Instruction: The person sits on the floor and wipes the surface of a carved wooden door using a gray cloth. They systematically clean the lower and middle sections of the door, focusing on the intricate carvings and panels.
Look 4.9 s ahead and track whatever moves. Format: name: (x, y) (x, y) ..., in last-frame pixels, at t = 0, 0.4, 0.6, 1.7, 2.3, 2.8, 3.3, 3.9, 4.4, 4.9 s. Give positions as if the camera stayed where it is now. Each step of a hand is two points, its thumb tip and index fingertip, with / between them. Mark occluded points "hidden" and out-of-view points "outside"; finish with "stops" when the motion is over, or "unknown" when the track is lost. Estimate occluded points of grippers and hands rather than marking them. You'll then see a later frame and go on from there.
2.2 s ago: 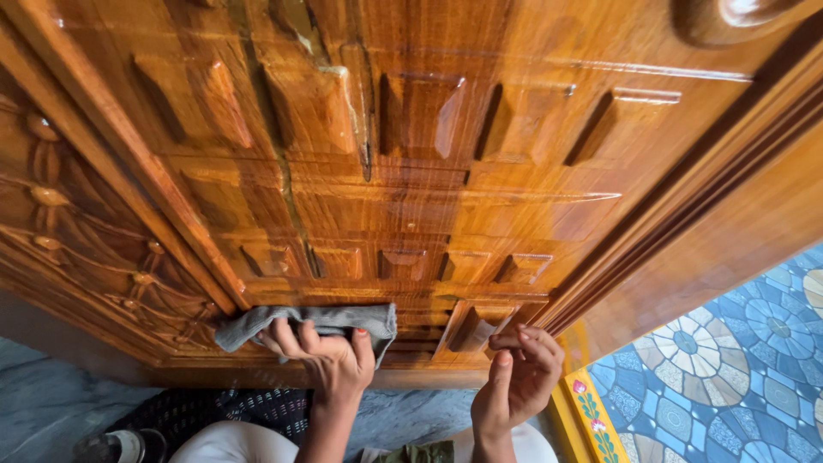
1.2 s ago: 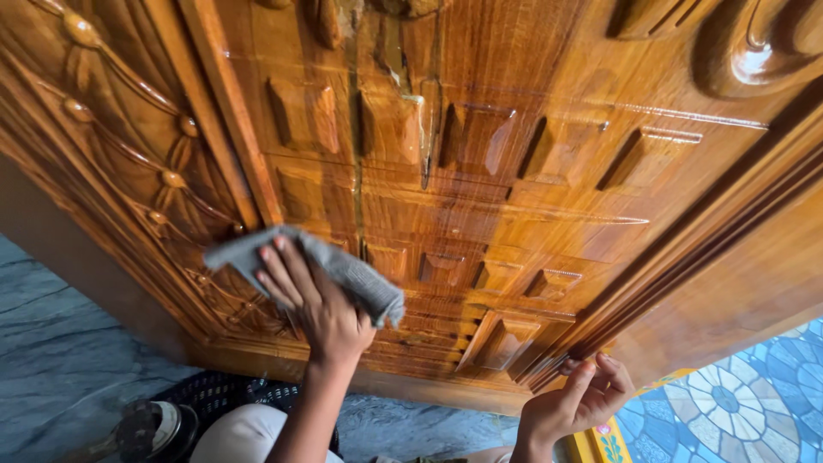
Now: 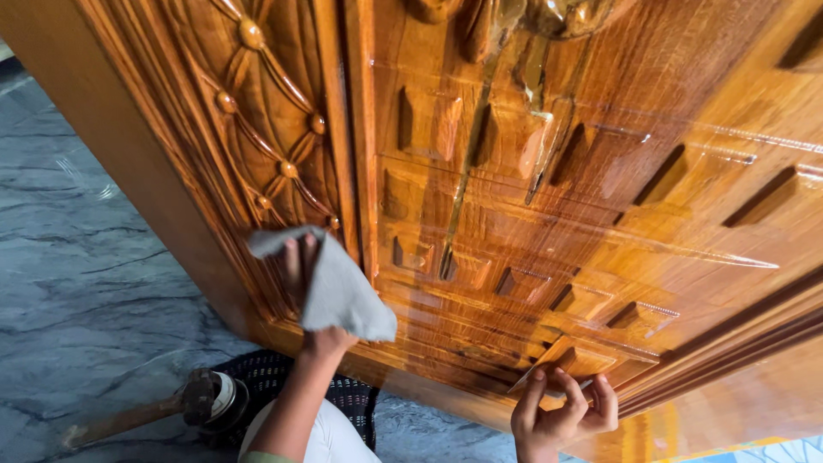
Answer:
gray cloth: (329, 286) (336, 274) (299, 221) (295, 263) (333, 282) (354, 318) (317, 299) (325, 308) (366, 308) (344, 328)
left hand: (364, 290)/(327, 245) (373, 259)/(329, 216) (345, 230)/(316, 207) (333, 247)/(289, 221) (388, 282)/(310, 244) (388, 313)/(339, 280) (378, 302)/(324, 270) (366, 307)/(308, 270) (398, 306)/(346, 274) (379, 331)/(376, 325)
right hand: (546, 370)/(566, 375) (546, 374)/(564, 373) (547, 373)/(564, 372) (534, 364)/(551, 365) (532, 363)/(553, 364) (531, 362)/(550, 361) stops

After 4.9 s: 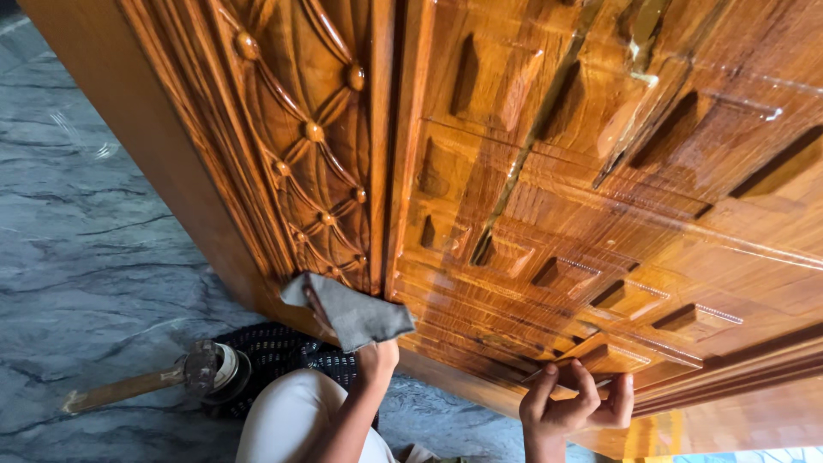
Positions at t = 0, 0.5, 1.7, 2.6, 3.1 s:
gray cloth: (350, 313) (362, 316) (339, 313) (309, 299) (182, 29)
left hand: (387, 317)/(384, 311) (394, 319)/(378, 302) (379, 313)/(382, 310) (324, 279)/(333, 279) (261, 86)/(241, 53)
right hand: (562, 364)/(583, 367) (558, 362)/(582, 365) (556, 362)/(578, 365) (559, 368)/(586, 371) (557, 368)/(549, 382)

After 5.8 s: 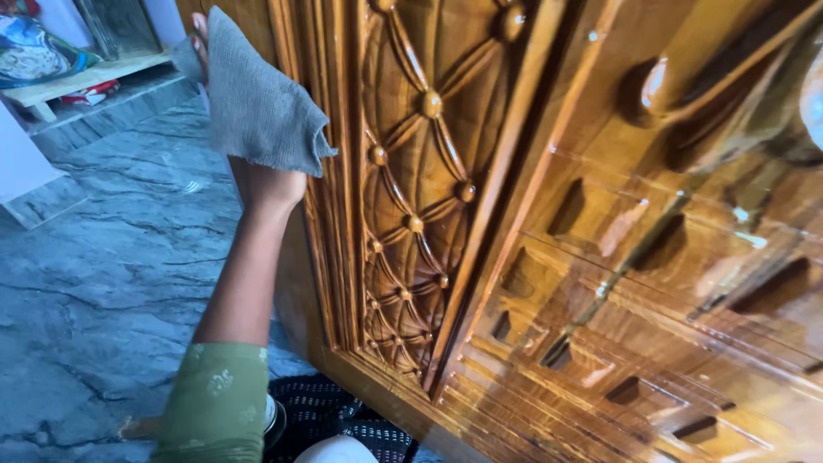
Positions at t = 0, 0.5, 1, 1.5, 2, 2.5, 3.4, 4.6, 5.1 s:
gray cloth: (257, 109) (281, 283) (323, 363) outside (440, 455) outside outside outside outside
left hand: (300, 121)/(284, 100) (294, 273)/(298, 266) (339, 351)/(361, 337) (473, 458)/(466, 440) (463, 459)/(442, 423) outside outside/(531, 458) outside/(541, 461) outside/(535, 458)

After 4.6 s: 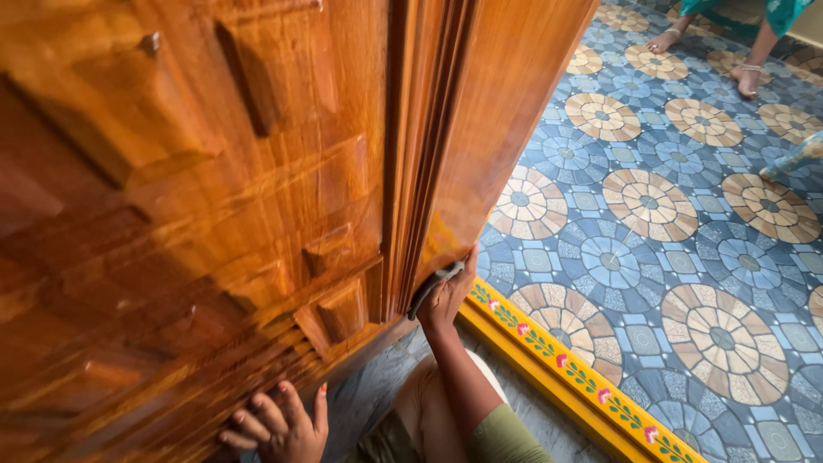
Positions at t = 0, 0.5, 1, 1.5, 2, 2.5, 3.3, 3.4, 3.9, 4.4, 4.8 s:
gray cloth: (435, 283) (468, 191) (403, 298) (426, 201) (352, 367) (378, 305) (285, 326) (187, 390) (204, 400) (282, 442) (290, 447)
left hand: (324, 391)/(282, 382) (326, 398)/(281, 381) (322, 400)/(275, 388) (321, 402)/(273, 388) (302, 422)/(262, 411) (296, 408)/(236, 410) (295, 412)/(246, 413) (293, 421)/(260, 411) (289, 442)/(236, 434) (291, 446)/(259, 425) outside/(260, 447)
right hand: (444, 271)/(480, 242) (462, 193)/(547, 173) (395, 301)/(442, 275) (399, 209)/(490, 185) (355, 354)/(370, 354) (358, 310)/(381, 301) (258, 338)/(277, 325) (163, 415)/(173, 392) (222, 417)/(210, 386) outside/(302, 370) (307, 428)/(307, 408)

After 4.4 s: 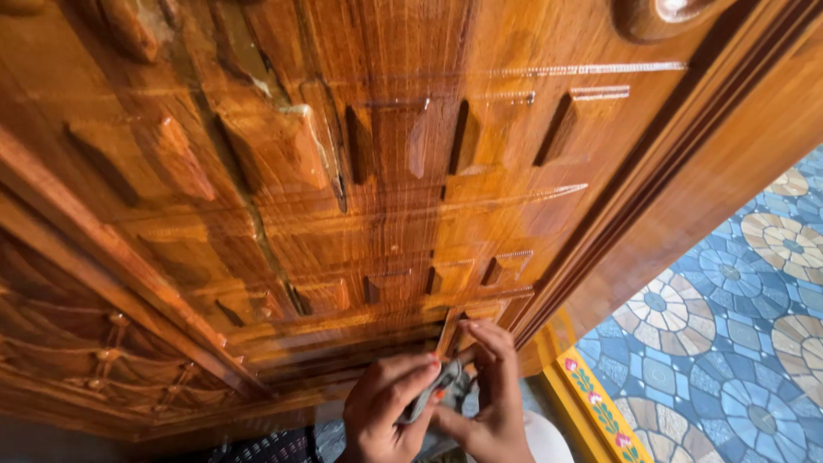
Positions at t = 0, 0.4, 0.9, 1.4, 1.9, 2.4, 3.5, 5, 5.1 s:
gray cloth: (437, 386) (424, 398) (403, 379) (355, 351) (374, 347) (311, 358) (368, 367) (316, 393) (323, 388)
left hand: (441, 393)/(433, 362) (405, 409)/(402, 386) (301, 409)/(297, 405) (298, 373)/(311, 363) (340, 367)/(325, 359) (272, 380)/(259, 361) (340, 391)/(315, 372) (267, 397)/(253, 411) (277, 396)/(272, 408)
right hand: (428, 411)/(466, 339) (442, 391)/(447, 375) (498, 370)/(510, 364) (378, 367)/(404, 339) (400, 372)/(424, 335) (363, 382)/(361, 344) (389, 388)/(409, 346) (354, 412)/(350, 400) (361, 400)/(359, 399)

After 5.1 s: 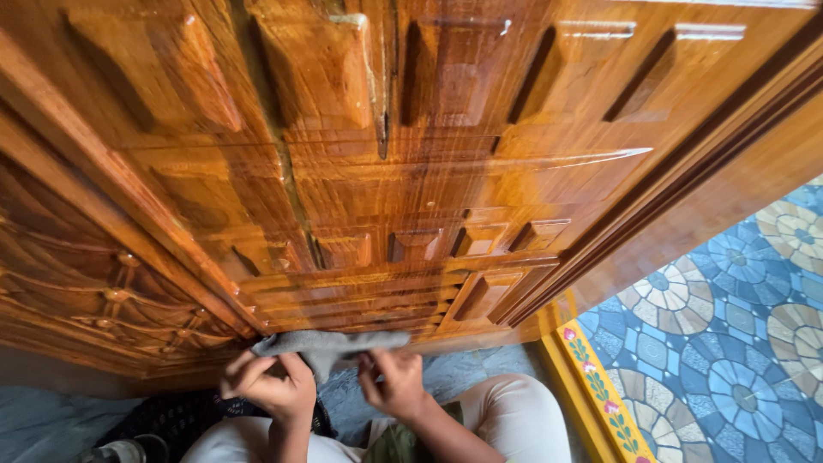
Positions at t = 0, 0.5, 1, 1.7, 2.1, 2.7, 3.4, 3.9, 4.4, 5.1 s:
gray cloth: (328, 346) (400, 337) (535, 276) (673, 201) (758, 166) (596, 287) (498, 324) (506, 323) (501, 329) (511, 340)
left hand: (281, 351)/(275, 363) (389, 357)/(364, 338) (396, 352)/(364, 329) (394, 345)/(367, 327) (398, 347)/(370, 325) (404, 435)/(364, 404) (301, 390)/(290, 390) outside/(364, 459) (387, 461)/(395, 454) (444, 439)/(448, 417)
right hand: (366, 360)/(364, 358) (431, 336)/(439, 323) (502, 284)/(582, 260) (648, 243)/(762, 178) (750, 195)/outside (602, 301)/(659, 277) (471, 327)/(533, 309) (478, 327)/(541, 307) (472, 331)/(536, 313) (522, 347)/(552, 315)

